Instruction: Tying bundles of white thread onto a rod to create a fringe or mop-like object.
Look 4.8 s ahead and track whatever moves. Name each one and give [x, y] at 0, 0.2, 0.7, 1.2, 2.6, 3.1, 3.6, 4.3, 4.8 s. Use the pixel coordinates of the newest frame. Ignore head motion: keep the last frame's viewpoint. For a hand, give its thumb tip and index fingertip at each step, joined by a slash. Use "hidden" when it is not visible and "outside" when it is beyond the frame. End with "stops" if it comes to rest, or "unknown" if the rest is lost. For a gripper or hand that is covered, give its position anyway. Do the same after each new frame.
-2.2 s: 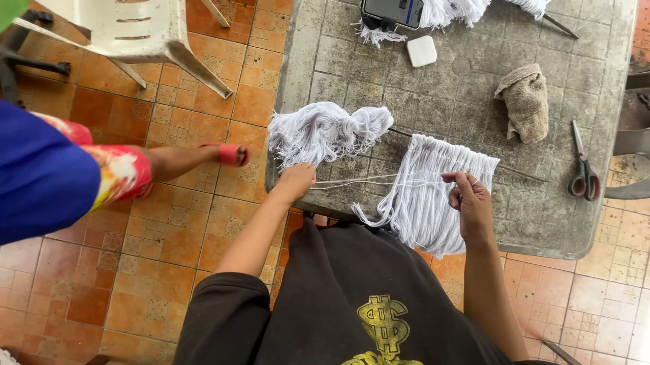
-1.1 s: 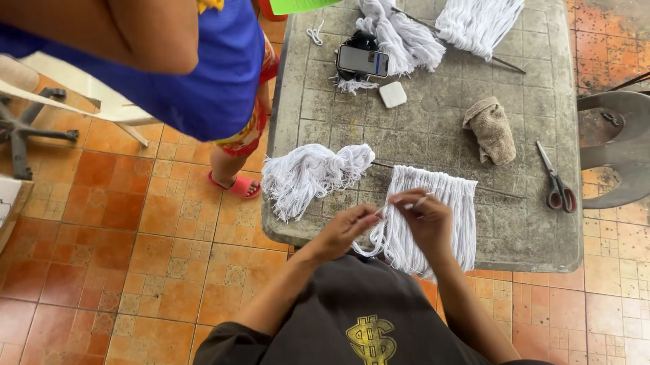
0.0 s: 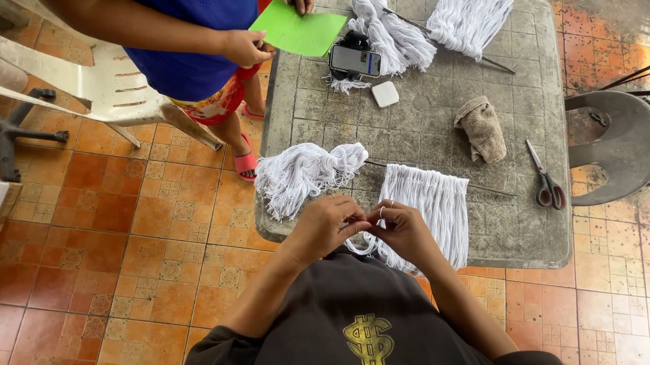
thin bunch of white thread strands: [366, 231] [360, 230] [361, 227] [355, 212] [343, 211] [350, 214] [367, 207] [364, 211] [357, 220]
left hand: [369, 222]/[363, 223] [359, 210]/[358, 215] [362, 217]/[365, 191] [349, 220]/[351, 222] [340, 227]/[347, 227] [357, 212]/[356, 205] [363, 222]/[359, 228] [360, 206]/[363, 206] [344, 204]/[349, 210]
right hand: [364, 226]/[364, 225] [362, 223]/[364, 222] [364, 223]/[366, 223] [357, 205]/[355, 204] [339, 205]/[336, 202] [362, 217]/[362, 214] [371, 201]/[372, 200] [371, 206]/[368, 212] [368, 209]/[363, 214]

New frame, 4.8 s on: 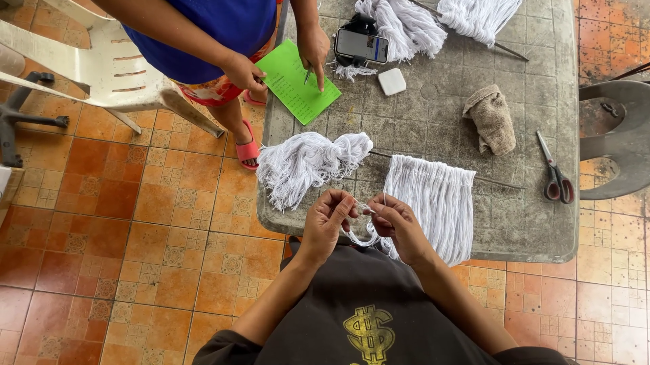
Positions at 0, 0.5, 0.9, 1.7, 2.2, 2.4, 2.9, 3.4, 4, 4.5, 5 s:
thin bunch of white thread strands: [362, 215] [360, 212] [355, 213] [388, 188] [381, 193] [390, 174] [373, 178] [373, 189] [404, 206] [531, 277] [575, 249]
left hand: [349, 198]/[354, 204] [354, 208]/[354, 213] [353, 202]/[349, 203] [363, 195]/[361, 210] [328, 210]/[323, 204] [341, 171]/[339, 170] [336, 166]/[340, 150] [339, 183]/[345, 167] [346, 202]/[353, 186] [446, 216]/[459, 207] [450, 237]/[429, 226]
right hand: [373, 204]/[368, 209] [368, 205]/[353, 200] [352, 224]/[359, 227] [421, 166]/[397, 152] [457, 154]/[440, 148] [393, 154]/[389, 153] [359, 150]/[361, 151] [358, 160]/[362, 160] [429, 209]/[428, 212] [516, 272]/[515, 269] [569, 242]/[566, 246]

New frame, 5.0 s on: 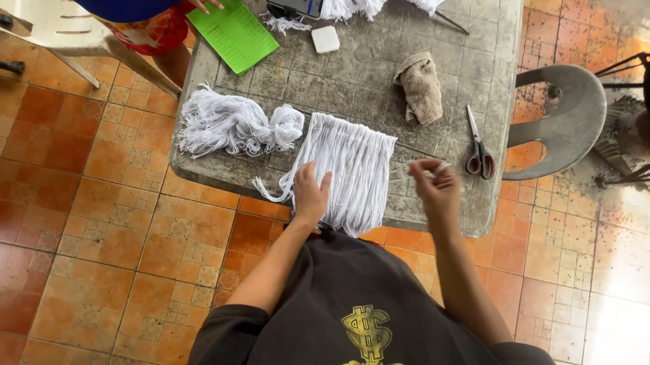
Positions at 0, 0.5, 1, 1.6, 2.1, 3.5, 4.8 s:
thin bunch of white thread strands: [418, 174] [383, 206] [387, 207] [383, 189] [392, 191] [412, 186] [413, 181]
left hand: [330, 173]/[316, 164] [386, 182]/[395, 190] [397, 186]/[396, 200] [373, 186]/[379, 198] [373, 195]/[373, 204] [328, 201]/[330, 209] [314, 178]/[317, 187]
right hand: [413, 166]/[412, 171] [373, 211]/[374, 210] [401, 187]/[389, 186] [394, 183]/[380, 183] [392, 184]/[385, 182] [432, 176]/[427, 174] [447, 179]/[445, 174]

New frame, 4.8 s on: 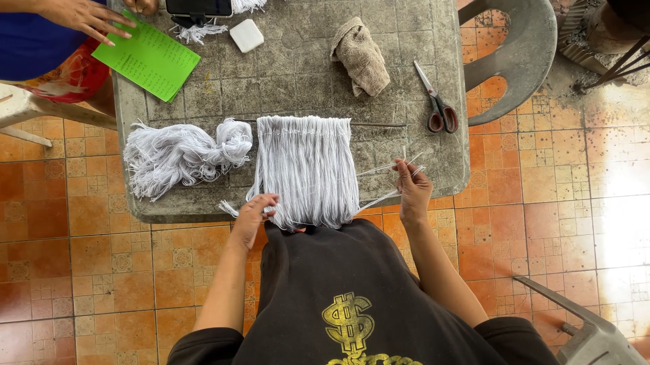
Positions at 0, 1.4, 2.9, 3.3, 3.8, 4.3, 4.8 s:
thin bunch of white thread strands: [368, 174] [354, 184] [349, 184] [352, 183] [357, 182] stops
left hand: [269, 198]/[275, 206] [272, 208]/[271, 211] [246, 198]/[246, 204] [260, 199]/[261, 192] [271, 203]/[274, 198] [272, 207]/[273, 205] [268, 204]/[267, 202]
right hand: [400, 164]/[398, 159] [413, 167]/[409, 165] [416, 167]/[413, 166] [422, 166]/[420, 165] [428, 161]/[427, 161] stops

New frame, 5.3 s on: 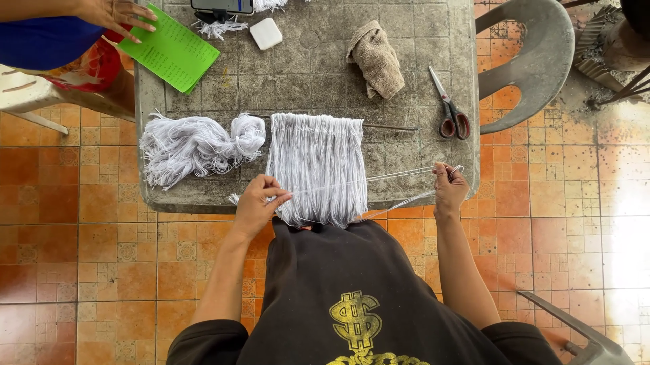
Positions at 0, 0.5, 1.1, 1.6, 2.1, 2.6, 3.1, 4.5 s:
thin bunch of white thread strands: [368, 180] [340, 181] [320, 185] [349, 186] [364, 183] [365, 187] [372, 193] [414, 196]
left hand: [290, 198]/[288, 196] [326, 181]/[331, 180] [325, 193]/[335, 196] [357, 183]/[360, 180] [354, 178]/[352, 182] [358, 184]/[359, 187] [350, 175]/[352, 181] [407, 189]/[403, 194]
right hand: [437, 163]/[437, 165] [335, 194]/[345, 187] [305, 191]/[307, 193] [359, 180]/[362, 179] [360, 186]/[364, 187] [373, 182]/[370, 192] [381, 187]/[374, 191] [430, 186]/[411, 181]

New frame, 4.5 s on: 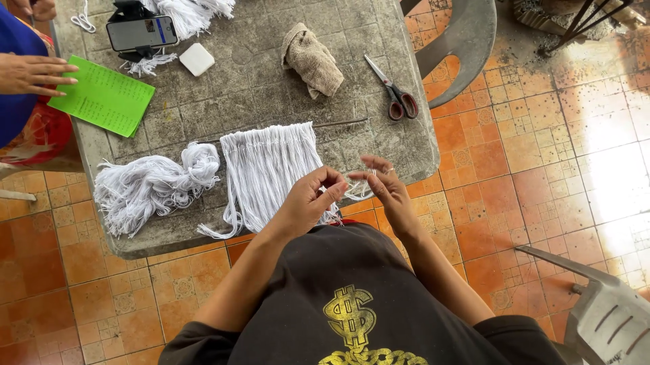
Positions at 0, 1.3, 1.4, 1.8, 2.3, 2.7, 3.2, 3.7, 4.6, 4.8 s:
knotted bundle of white thread: [154, 185] [154, 185] [154, 185] [154, 185] [190, 184] [330, 205] [362, 276] [280, 295] [126, 218] [140, 210]
thin bunch of white thread strands: [355, 190] [354, 177] [351, 180] [380, 157] [439, 194] [415, 225] [415, 274] [316, 268] [204, 259] [218, 265]
left hand: [345, 184]/[344, 190] [357, 184]/[355, 182] [352, 187]/[349, 191] [251, 188]/[233, 175] [225, 171]/[209, 155] [317, 193]/[313, 168] [333, 264]/[337, 245] [265, 280]/[247, 253] [167, 228]/[172, 206] [183, 241]/[185, 218]
right hand: [368, 176]/[351, 175] [364, 183]/[337, 157] [364, 184]/[338, 163] [446, 143]/[431, 135] [477, 184]/[459, 185] [449, 202]/[432, 196] [403, 301]/[387, 279] [301, 288]/[303, 282] [202, 233]/[205, 236] [227, 230]/[230, 236]

